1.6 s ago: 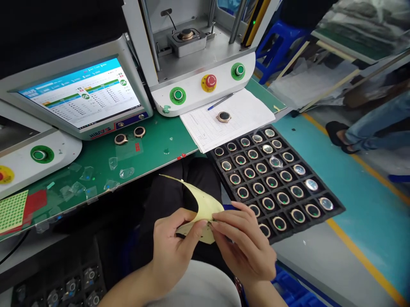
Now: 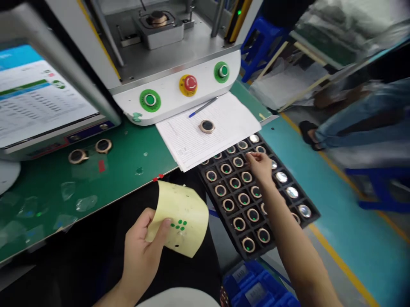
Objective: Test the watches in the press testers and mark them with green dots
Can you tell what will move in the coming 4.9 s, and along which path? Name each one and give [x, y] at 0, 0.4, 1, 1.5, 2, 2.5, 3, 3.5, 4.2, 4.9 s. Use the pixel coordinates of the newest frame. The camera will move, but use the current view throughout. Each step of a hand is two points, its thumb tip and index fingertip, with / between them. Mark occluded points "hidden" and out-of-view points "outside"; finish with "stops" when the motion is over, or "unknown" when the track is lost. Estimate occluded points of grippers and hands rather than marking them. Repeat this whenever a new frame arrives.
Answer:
yellow sticker sheet with few green dots: [180, 218] [171, 254] outside [166, 306] outside [177, 262] [184, 218] [188, 213] [179, 250] [180, 286]
left hand: [167, 216]/[163, 232] [162, 248]/[157, 264] [164, 300]/outside [164, 297]/outside [164, 301]/outside [168, 273]/outside [178, 220]/[168, 239] [183, 216]/[173, 234] [174, 253]/[171, 266] [177, 285]/outside
right hand: [244, 151]/[245, 153] [189, 255]/[181, 264] [190, 302]/outside [188, 302]/outside [190, 306]/outside [246, 208]/[244, 215] [241, 141]/[242, 142] [243, 140]/[245, 140] [201, 261]/[195, 271] [208, 291]/[197, 305]

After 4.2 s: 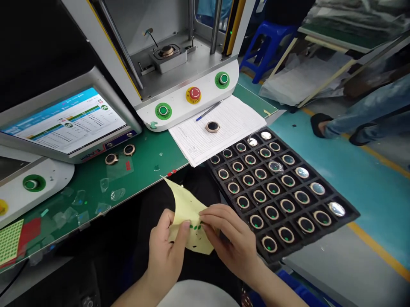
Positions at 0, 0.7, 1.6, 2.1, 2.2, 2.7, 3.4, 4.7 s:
yellow sticker sheet with few green dots: [189, 217] [190, 241] [198, 191] [195, 189] [194, 189] [192, 216] [183, 265] [204, 196]
left hand: [185, 220]/[184, 231] [187, 237]/[176, 255] [192, 191]/[184, 206] [192, 186]/[185, 202] [189, 187]/[184, 203] [189, 219]/[194, 220] [182, 252]/[185, 250] [199, 199]/[196, 205]
right hand: [207, 225]/[200, 225] [212, 247]/[203, 253] [263, 131]/[265, 133] unknown

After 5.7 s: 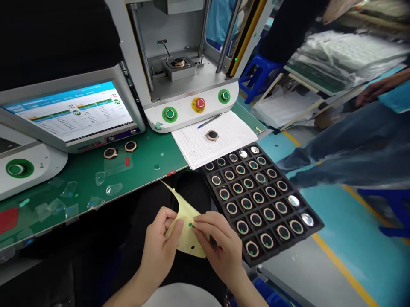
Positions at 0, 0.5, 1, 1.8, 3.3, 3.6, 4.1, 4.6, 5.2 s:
yellow sticker sheet with few green dots: [188, 225] [173, 230] [173, 234] [190, 216] [171, 229] [168, 231] [175, 230] [173, 246] [188, 231]
left hand: [183, 218]/[176, 229] [176, 234]/[171, 242] [174, 234]/[170, 243] [186, 211]/[181, 221] [169, 220]/[162, 230] [167, 231]/[162, 240] [174, 231]/[167, 239] [180, 258]/[171, 263] [188, 235]/[193, 230]
right hand: [198, 225]/[193, 228] [187, 238]/[182, 242] [185, 240]/[181, 244] [222, 211]/[218, 215] [184, 232]/[179, 231] [181, 240]/[175, 245] [189, 242]/[184, 248] [191, 257]/[186, 237] [203, 232]/[207, 236]

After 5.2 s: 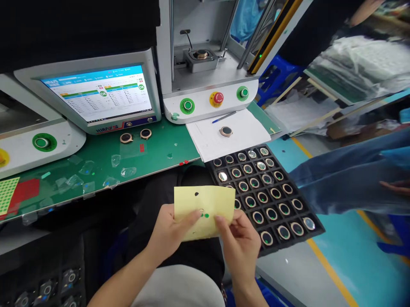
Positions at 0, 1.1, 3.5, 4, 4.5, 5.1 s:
yellow sticker sheet with few green dots: [204, 211] [182, 232] hidden hidden [203, 191] [180, 208]
left hand: [207, 212]/[208, 210] [193, 240]/[194, 235] unknown
right hand: [218, 213]/[221, 218] [201, 242]/[195, 248] unknown

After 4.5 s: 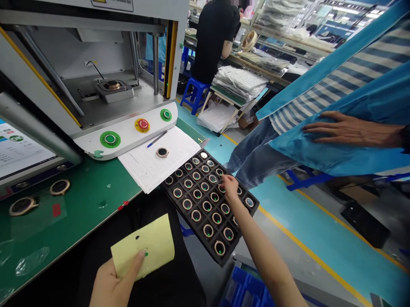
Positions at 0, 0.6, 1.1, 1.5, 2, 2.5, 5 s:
yellow sticker sheet with few green dots: [143, 247] outside outside outside [123, 280] [154, 253] [10, 286]
left hand: [143, 247]/[144, 244] [104, 303]/[121, 280] outside outside [121, 282]/[123, 278] [153, 254]/[146, 260] outside
right hand: [221, 171]/[221, 170] outside outside outside [183, 246]/[183, 249] [239, 189]/[240, 189] [133, 256]/[145, 264]

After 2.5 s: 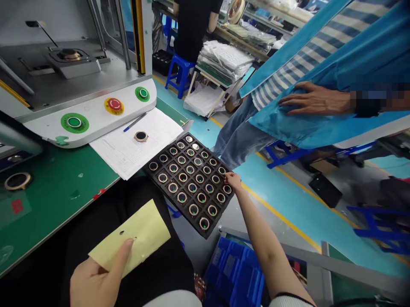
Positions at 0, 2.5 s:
yellow sticker sheet with few green dots: [131, 239] outside
left hand: [129, 240]/[124, 247] outside
right hand: [223, 171]/[224, 171] [116, 245]/[130, 250]

